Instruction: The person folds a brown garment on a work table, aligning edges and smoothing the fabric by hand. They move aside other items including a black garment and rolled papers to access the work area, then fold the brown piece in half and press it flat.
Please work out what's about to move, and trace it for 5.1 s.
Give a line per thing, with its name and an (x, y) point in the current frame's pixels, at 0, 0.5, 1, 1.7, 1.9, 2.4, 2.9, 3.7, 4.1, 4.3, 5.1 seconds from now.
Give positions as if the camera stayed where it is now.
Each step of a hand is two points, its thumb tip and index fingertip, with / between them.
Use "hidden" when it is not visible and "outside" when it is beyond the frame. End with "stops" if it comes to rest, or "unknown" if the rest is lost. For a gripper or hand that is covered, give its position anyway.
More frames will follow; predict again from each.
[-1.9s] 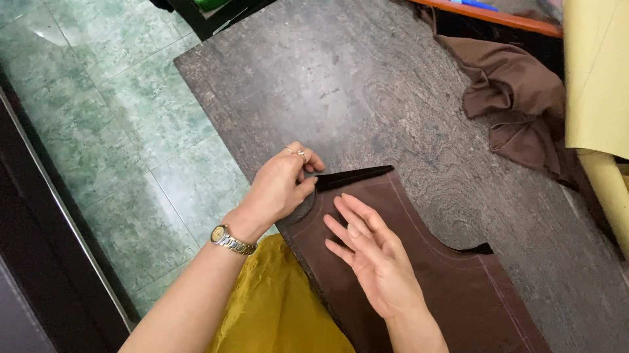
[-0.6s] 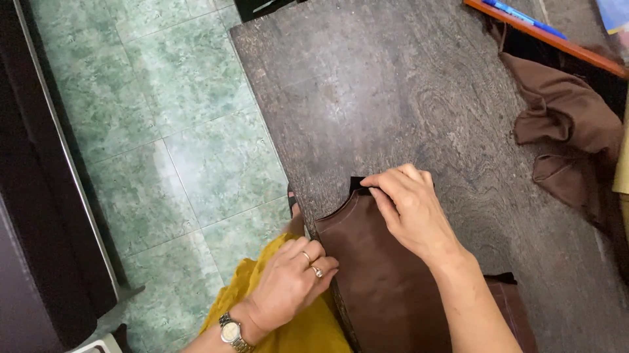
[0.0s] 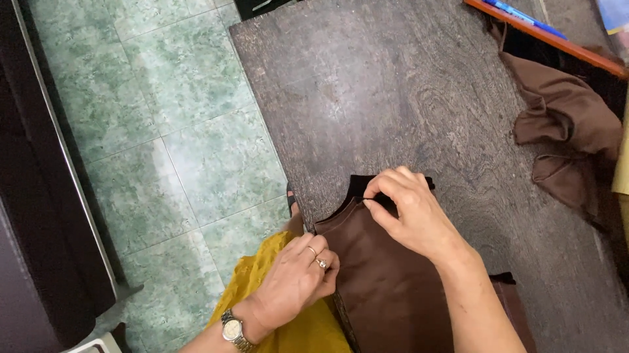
left hand: (330, 260)/(328, 268) (339, 259)/(329, 257) (332, 247)/(342, 228) (343, 244)/(359, 209) (341, 240)/(361, 204) (341, 235)/(360, 194) (341, 237)/(358, 192) (342, 237)/(359, 194) (356, 200)/(347, 179) (355, 192)/(350, 186) (351, 187)/(347, 183)
right hand: (368, 204)/(370, 204) (362, 200)/(367, 200) (376, 196)/(370, 186) (370, 190)/(370, 184) (373, 184)/(373, 183) (370, 188)/(369, 180) (366, 181)/(369, 180) (365, 182)/(367, 184) (363, 188)/(368, 187) (365, 188)/(368, 186) (399, 180)/(401, 169)

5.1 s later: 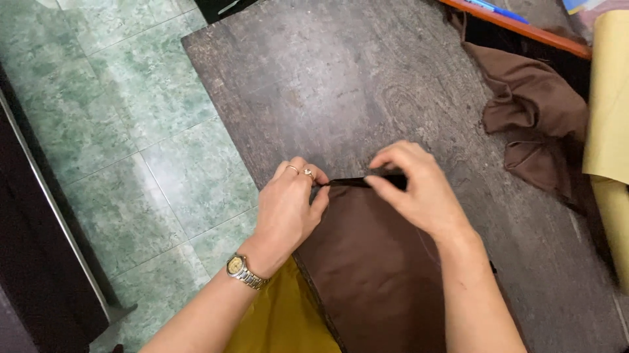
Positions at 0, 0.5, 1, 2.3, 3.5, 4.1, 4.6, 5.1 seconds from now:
brown garment panel with chalk lines and black edges: (391, 289) (403, 292) (409, 291) (411, 291) (465, 349) outside outside outside
left hand: (326, 192)/(321, 188) (334, 193)/(342, 198) (350, 198)/(357, 189) (342, 208)/(365, 184) (362, 190)/(358, 181) (384, 178)/(383, 170) outside/(495, 346) outside/(496, 327)
right hand: (373, 182)/(373, 170) (401, 196)/(400, 185) (405, 187)/(402, 179) (403, 196)/(401, 185) (417, 224)/(415, 213) (447, 281)/(450, 266) outside outside

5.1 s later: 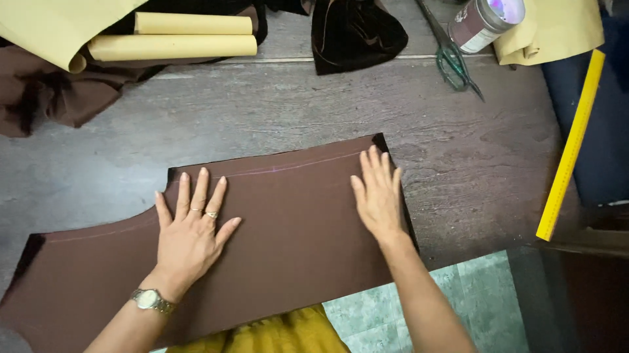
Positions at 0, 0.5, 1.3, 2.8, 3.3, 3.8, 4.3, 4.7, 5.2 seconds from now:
brown garment panel with chalk lines and black edges: (258, 240) (267, 234) (246, 242) (242, 243) (242, 241) (244, 242) (243, 240) (250, 243) (252, 244)
left hand: (239, 222)/(225, 181) (258, 240)/(245, 199) (102, 272)/(54, 244) outside (129, 316)/(103, 274) (139, 312)/(110, 270) outside/(93, 352) outside outside
right hand: (355, 178)/(362, 154) (351, 191)/(357, 163) (358, 207)/(368, 178) (413, 279)/(409, 269) (371, 245)/(369, 214) (373, 239)/(370, 209) (409, 280)/(406, 265) (411, 289)/(401, 271) (411, 283)/(405, 272)

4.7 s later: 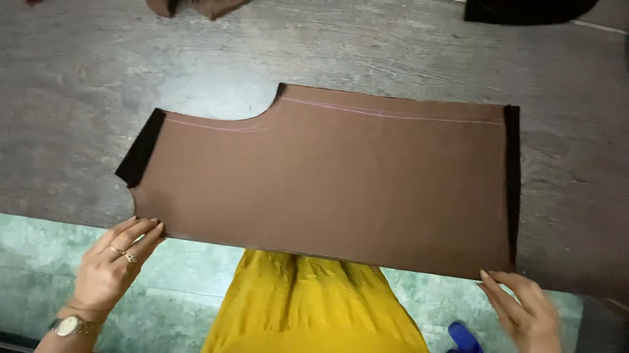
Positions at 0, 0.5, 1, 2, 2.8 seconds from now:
left hand: (156, 238)/(161, 226) (145, 236)/(160, 231) (172, 243)/(170, 229) (280, 256)/(297, 247) (281, 255)/(296, 248)
right hand: (485, 295)/(483, 271) (484, 289)/(484, 274) (483, 290)/(484, 269) (490, 285)/(487, 273) (445, 274)/(439, 269)

